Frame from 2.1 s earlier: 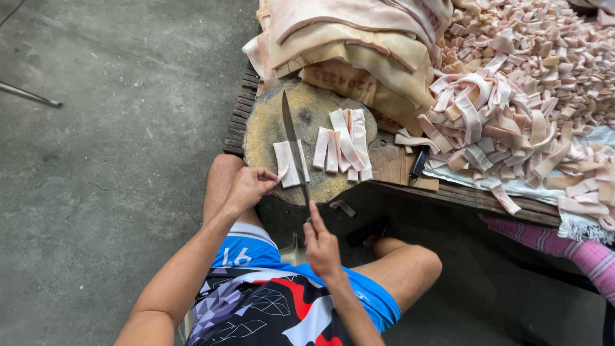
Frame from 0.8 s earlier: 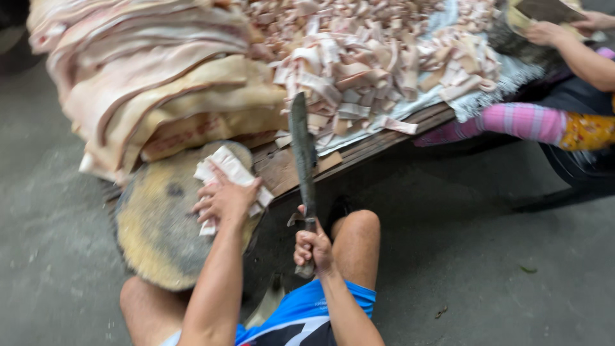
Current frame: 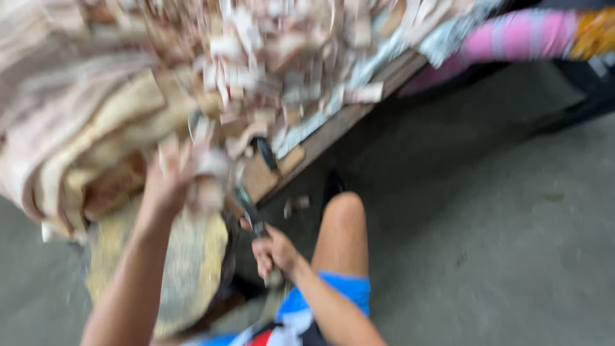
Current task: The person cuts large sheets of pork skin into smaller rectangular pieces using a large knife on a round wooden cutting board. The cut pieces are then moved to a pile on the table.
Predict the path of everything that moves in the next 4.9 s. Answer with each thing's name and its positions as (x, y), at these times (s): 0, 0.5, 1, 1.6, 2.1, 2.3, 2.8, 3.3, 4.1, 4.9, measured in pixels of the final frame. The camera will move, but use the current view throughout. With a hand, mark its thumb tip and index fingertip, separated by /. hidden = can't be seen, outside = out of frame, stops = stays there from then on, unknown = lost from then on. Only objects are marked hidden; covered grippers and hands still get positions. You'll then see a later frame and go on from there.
large knife: (240, 197) (217, 188) (192, 187) (189, 190) (215, 215) (224, 201) (198, 209) (105, 261) (150, 246) (43, 226)
long pork skin sheet: (62, 108) (62, 108) (44, 95) (95, 169) (81, 175) (40, 179) (141, 243) (164, 228) (159, 241) (146, 252)
left hand: (188, 149)/(189, 137) (183, 91)/(190, 86) outside (17, 236)/(37, 220) outside outside (38, 328)/(60, 322) (102, 293)/(98, 283) (86, 311)/(82, 297) (83, 307)/(76, 294)
right hand: (257, 243)/(245, 219) (249, 241)/(240, 231) (227, 248)/(222, 238) (220, 250)/(215, 240) (238, 259)/(234, 249) (250, 260)/(247, 248) (233, 272)/(227, 257) (171, 303)/(158, 271) (210, 282)/(196, 261) outside

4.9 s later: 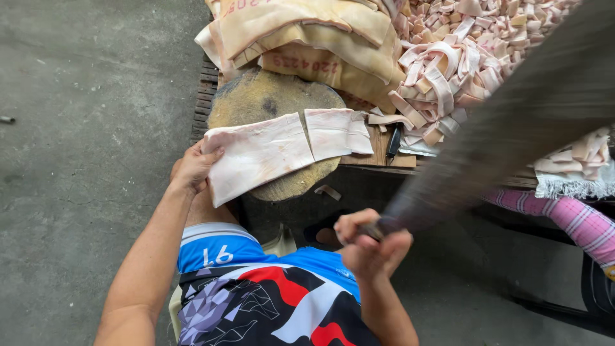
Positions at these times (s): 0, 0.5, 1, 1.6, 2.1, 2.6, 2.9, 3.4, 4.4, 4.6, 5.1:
large knife: (500, 130) (333, 133) (304, 135) (296, 150) (293, 134) (503, 194) (294, 156) (303, 138) (300, 142) (314, 136) (285, 110)
left hand: (224, 150)/(225, 137) (229, 150)/(231, 140) (235, 146)/(237, 138) (236, 149)/(236, 138) (247, 145)/(249, 141) (244, 142)/(245, 136) (243, 141)/(243, 135) (241, 144)/(243, 140) (241, 144)/(243, 142) (247, 150)/(248, 147) (247, 151)/(247, 149)
right hand: (359, 235)/(359, 218) (330, 203)/(339, 180) (318, 210)/(323, 183) (310, 210)/(313, 189) (305, 206)/(311, 183) (360, 250)/(382, 227) (304, 214)/(308, 193) (307, 213)/(315, 189) (312, 204)/(316, 184) (315, 208)/(322, 185) (307, 215)/(315, 185)

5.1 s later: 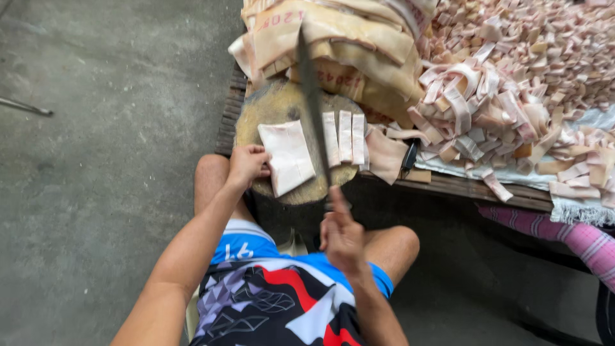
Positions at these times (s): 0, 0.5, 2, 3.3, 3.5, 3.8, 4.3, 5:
large knife: (315, 115) (302, 152) (292, 152) (447, 198) (451, 192) (469, 195) (466, 192) (483, 191)
bunch of pork skin strips: (345, 137) (345, 137) (345, 137) (422, 153) (437, 141) (493, 135) hidden hidden
left hand: (270, 153)/(270, 152) (270, 152)/(270, 150) (280, 151)/(277, 154) (336, 170)/(389, 165) (365, 163)/(396, 157) (411, 141)/(423, 122) (392, 163)/(396, 153) (436, 148)/(443, 123)
right hand: (328, 217)/(337, 189) (311, 216)/(315, 194) (299, 208)/(306, 186) (425, 224)/(418, 233) (426, 221)/(419, 230) (443, 223)/(436, 231) (438, 222)/(433, 226) (448, 216)/(443, 218)

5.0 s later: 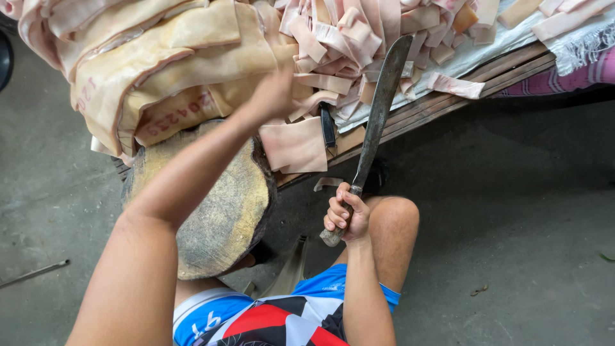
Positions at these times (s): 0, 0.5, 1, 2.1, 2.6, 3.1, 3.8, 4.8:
large knife: (373, 135) (338, 145) (229, 199) (167, 213) (105, 217) (190, 197) (110, 210) (167, 229)
folded pork skin offcut: (294, 146) (258, 139) (177, 201) (197, 223) (192, 215) (196, 210) (197, 210) (198, 224)
left hand: (303, 111)/(292, 76) (229, 176)/(225, 167) (128, 240)/(107, 234) (132, 250)/(132, 243) (126, 251)/(128, 246) (136, 238)/(136, 234) (137, 238)/(135, 233) (143, 244)/(142, 238)
right hand: (347, 192)/(343, 198) (326, 222)/(321, 229) (255, 244)/(249, 241) (226, 285)/(213, 263) (197, 327)/(173, 315) (244, 261)/(234, 236) (200, 314)/(176, 296) (216, 285)/(202, 262)

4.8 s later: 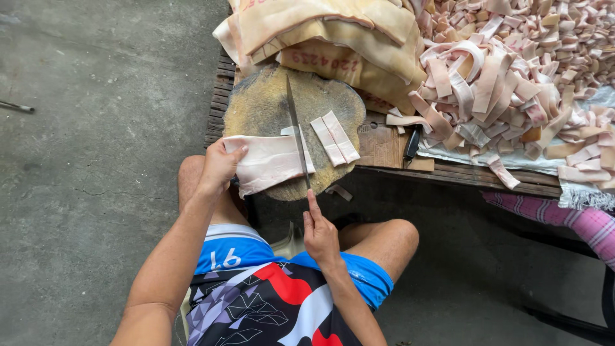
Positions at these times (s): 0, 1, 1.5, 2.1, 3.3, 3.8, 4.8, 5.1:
large knife: (300, 146) (312, 131) (285, 132) (297, 138) (404, 121) (315, 149) (417, 103) (299, 138)
folded pork skin offcut: (269, 161) (257, 152) (261, 156) (258, 151) (283, 150) (270, 156) (284, 140) (273, 137)
left hand: (247, 147)/(246, 141) (238, 138)/(242, 130) (244, 142)/(244, 134) (250, 140)/(251, 133) (263, 161)/(265, 158) (259, 157)/(263, 149) (261, 128)/(261, 120) (256, 127)/(258, 123)
right hand: (306, 213)/(312, 188) (322, 213)/(331, 187) (305, 210)/(310, 182) (315, 207)/(320, 184) (355, 245)/(356, 230) (320, 210)/(329, 186) (337, 226)/(336, 220) (315, 209)/(323, 184)

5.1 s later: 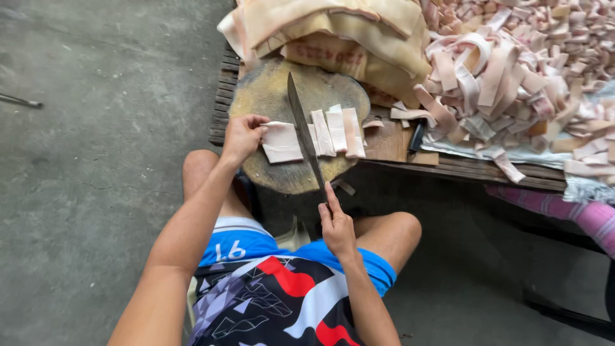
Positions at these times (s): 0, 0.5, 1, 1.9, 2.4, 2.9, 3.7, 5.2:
large knife: (307, 144) (326, 151) (413, 121) (339, 123) (299, 155) (414, 180) (402, 177) (472, 193)
folded pork skin offcut: (283, 142) (290, 152) (292, 155) (288, 158) (288, 158) hidden hidden hidden
bunch of pork skin strips: (337, 133) (337, 133) (337, 133) (337, 133) (337, 133) (407, 147) (409, 166) hidden
left hand: (266, 133)/(268, 129) (273, 142)/(275, 135) (272, 165)/(272, 167) (271, 169)/(271, 174) (263, 164)/(265, 169) (333, 159)/(348, 148) (297, 176)/(356, 160) (399, 54)/(396, 37)
right hand: (321, 213)/(329, 189) (329, 211)/(340, 185) (372, 245)/(405, 222) (341, 224)/(360, 196) (306, 221)/(314, 196) (388, 238)/(403, 215) (387, 224)/(397, 201) (448, 228)/(450, 202)

